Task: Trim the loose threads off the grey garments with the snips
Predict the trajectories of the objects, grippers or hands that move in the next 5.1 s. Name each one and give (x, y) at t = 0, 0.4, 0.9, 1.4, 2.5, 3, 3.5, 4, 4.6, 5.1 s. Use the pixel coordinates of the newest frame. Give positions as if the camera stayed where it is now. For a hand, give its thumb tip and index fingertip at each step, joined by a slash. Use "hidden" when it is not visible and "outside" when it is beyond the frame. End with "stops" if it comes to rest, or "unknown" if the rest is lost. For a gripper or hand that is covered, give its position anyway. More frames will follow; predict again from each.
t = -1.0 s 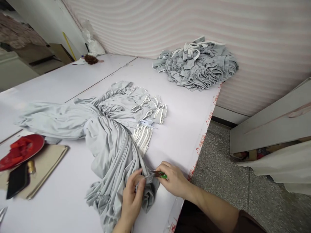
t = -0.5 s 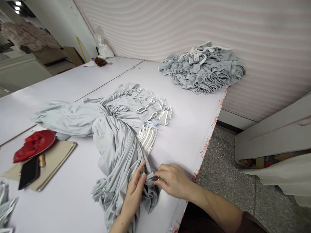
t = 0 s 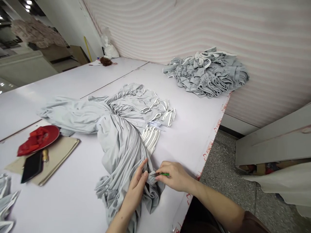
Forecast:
green-handled thread snips: (162, 174) (152, 144) (147, 163) (169, 186) (157, 190) (158, 199) (158, 199) (155, 193) (159, 193) (166, 176)
tied bundle of grey garments: (117, 127) (107, 123) (107, 138) (112, 164) (113, 168) (114, 168) (115, 167) (115, 167) stops
left hand: (146, 171)/(147, 160) (92, 169)/(80, 162) unknown
right hand: (156, 178)/(154, 176) (147, 147)/(147, 143) (150, 166)/(145, 161) (165, 189)/(163, 189) (160, 193)/(152, 190) (153, 209)/(150, 197) (152, 205)/(149, 199) (157, 195)/(152, 191) (151, 200)/(149, 193) (162, 179)/(160, 177)

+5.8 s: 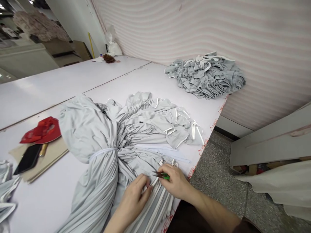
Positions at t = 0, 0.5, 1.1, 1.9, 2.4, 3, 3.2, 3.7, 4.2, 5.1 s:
green-handled thread snips: (163, 175) (157, 179) (151, 175) (158, 177) (157, 178) (161, 173) (163, 164) (164, 159) (161, 171) (159, 174)
left hand: (148, 186)/(149, 191) (141, 191)/(145, 189) (141, 182)/(144, 177) (137, 177)/(139, 171) (137, 176)/(138, 169) (144, 179)/(141, 178) (150, 176)/(149, 178) (143, 172)/(140, 178) (146, 178)/(150, 175) (144, 181)/(147, 185)
right hand: (163, 179)/(159, 178) (156, 185)/(152, 176) (156, 176)/(152, 175) (152, 180)/(150, 177) (150, 182)/(148, 175) (156, 174)/(154, 172) (163, 165)/(161, 165) (162, 162)/(163, 162) (161, 173)/(158, 169) (156, 176)/(154, 171)

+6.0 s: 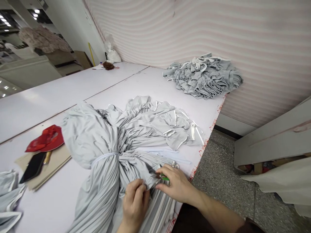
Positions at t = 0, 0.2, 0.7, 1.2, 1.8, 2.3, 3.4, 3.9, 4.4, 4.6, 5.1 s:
green-handled thread snips: (162, 177) (159, 169) (158, 178) (156, 174) (165, 161) (168, 174) (164, 191) (164, 191) (165, 190) (164, 187) (163, 186)
left hand: (143, 186)/(147, 189) (145, 179)/(146, 170) (143, 173)/(144, 167) (144, 171)/(145, 167) (154, 173)/(155, 173) (146, 199)/(143, 194) (144, 200)/(149, 206) (143, 201)/(149, 208) (143, 201)/(149, 207) (143, 201)/(148, 207) (142, 183)/(143, 172)
right hand: (158, 183)/(156, 175) (162, 172)/(156, 171) (155, 181)/(153, 177) (154, 178)/(152, 176) (165, 162)/(163, 163) (163, 176)/(165, 176) (160, 193)/(156, 188) (159, 194)/(155, 190) (158, 194)/(155, 190) (159, 194)/(156, 189) (158, 191)/(155, 183)

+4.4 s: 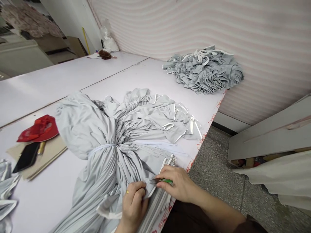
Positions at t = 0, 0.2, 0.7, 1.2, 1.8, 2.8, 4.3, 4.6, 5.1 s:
green-handled thread snips: (162, 180) (161, 178) (161, 177) (161, 175) (159, 175) (164, 168) (168, 169) (165, 166) (166, 167)
left hand: (140, 190)/(146, 196) (140, 190)/(145, 196) (140, 173)/(141, 164) (142, 170)/(143, 162) (145, 169)/(146, 162) (146, 166)/(148, 164) (148, 178)/(152, 177) (151, 172)/(151, 172) (148, 165)/(148, 161)
right hand: (156, 184)/(153, 180) (156, 184)/(154, 179) (156, 181)/(153, 174) (154, 180)/(152, 172) (155, 181)/(154, 174) (160, 169)/(159, 166) (164, 170)/(161, 168) (166, 169)/(162, 165) (163, 170)/(160, 166)

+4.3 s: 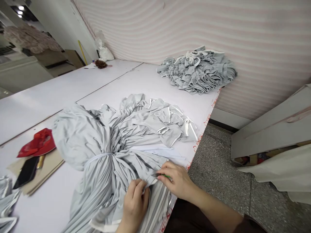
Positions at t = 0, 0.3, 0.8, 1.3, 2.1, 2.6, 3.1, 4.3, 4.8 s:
green-handled thread snips: (163, 175) (161, 172) (161, 173) (162, 177) (173, 166) (171, 174) (165, 184) stops
left hand: (143, 186)/(147, 185) (146, 180)/(147, 179) (142, 173)/(143, 168) (144, 173)/(145, 166) (157, 176)/(157, 179) (157, 181)/(158, 184) (148, 192)/(153, 193) (147, 177)/(147, 170) (147, 175)/(147, 166)
right hand: (159, 177)/(157, 175) (162, 175)/(158, 172) (158, 177)/(155, 173) (156, 181)/(153, 174) (169, 169)/(167, 165) (169, 176)/(168, 175) (162, 188)/(159, 181) (160, 186)/(158, 180) (159, 184)/(157, 177)

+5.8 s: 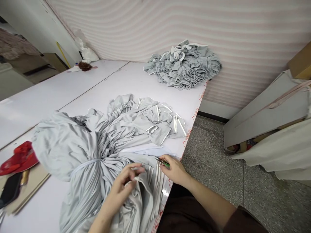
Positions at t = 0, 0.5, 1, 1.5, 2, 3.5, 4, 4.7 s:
green-handled thread snips: (163, 162) (149, 169) (144, 180) (146, 181) (144, 180) (148, 177) stops
left hand: (136, 177)/(134, 182) (142, 190)/(138, 187) (128, 193)/(129, 195) (128, 195)/(131, 195) (130, 191)/(131, 191) (129, 180)/(130, 172) (130, 180)/(130, 171) (134, 182)/(134, 175)
right hand: (162, 166)/(159, 161) (153, 172)/(149, 170) (147, 182)/(141, 179) (141, 184)/(139, 183) (144, 182)/(140, 179) (142, 182)/(141, 180) (144, 182)/(144, 179) (144, 181)/(144, 178)

